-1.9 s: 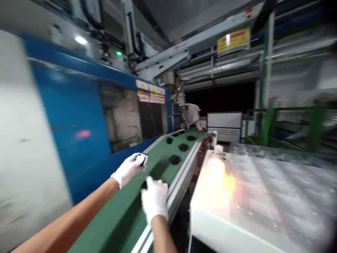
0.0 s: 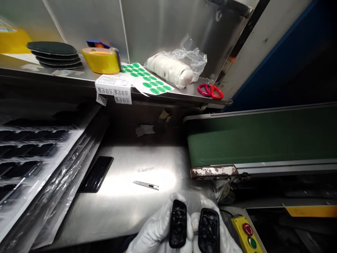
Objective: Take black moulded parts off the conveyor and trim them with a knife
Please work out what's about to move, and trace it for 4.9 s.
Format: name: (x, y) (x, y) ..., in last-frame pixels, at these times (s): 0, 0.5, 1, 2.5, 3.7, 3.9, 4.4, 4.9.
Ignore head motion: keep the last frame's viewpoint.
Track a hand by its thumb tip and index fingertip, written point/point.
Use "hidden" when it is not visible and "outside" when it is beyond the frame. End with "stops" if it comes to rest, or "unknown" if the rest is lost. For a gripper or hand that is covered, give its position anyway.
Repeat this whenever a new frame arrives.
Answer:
black moulded plastic part: (178, 223) (152, 248) (144, 233) (161, 228) stops
left hand: (178, 216)/(184, 205) (147, 233)/(156, 217) (152, 237)/(156, 205) outside/(169, 213) (171, 252)/(169, 209) (169, 251)/(169, 209) (171, 251)/(170, 211) (169, 252)/(169, 213)

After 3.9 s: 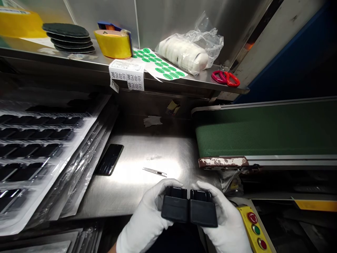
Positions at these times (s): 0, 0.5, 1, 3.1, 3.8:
black moulded plastic part: (203, 208) (203, 209) (203, 210) (177, 180) (177, 180)
black moulded plastic part: (175, 204) (175, 205) (175, 206) (156, 196) (180, 196)
slim utility knife: (155, 172) (155, 172) (155, 172) hidden (190, 181)
left hand: (184, 223)/(182, 189) (185, 223)/(183, 190) (183, 224)/(182, 192) (171, 203)/(162, 190) (180, 181)/(185, 178)
right hand: (187, 219)/(195, 185) (187, 219)/(195, 186) (192, 223)/(194, 187) (167, 188)/(166, 196) (193, 192)/(188, 200)

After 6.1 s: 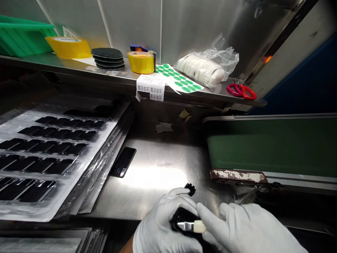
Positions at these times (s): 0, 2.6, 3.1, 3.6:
black moulded plastic part: (184, 223) hidden hidden (189, 236)
slim utility knife: hidden (197, 223) (201, 225) (203, 188)

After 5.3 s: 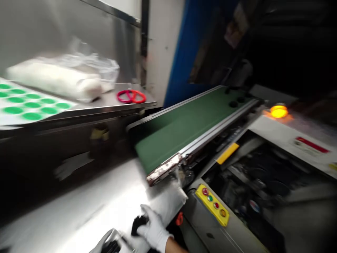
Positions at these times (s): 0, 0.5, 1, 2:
black moulded plastic part: (139, 225) (264, 192) (274, 187) (277, 189)
right hand: (136, 223)/(142, 208) (268, 190)/(263, 186) (278, 187)/(279, 178) (284, 184)/(279, 181)

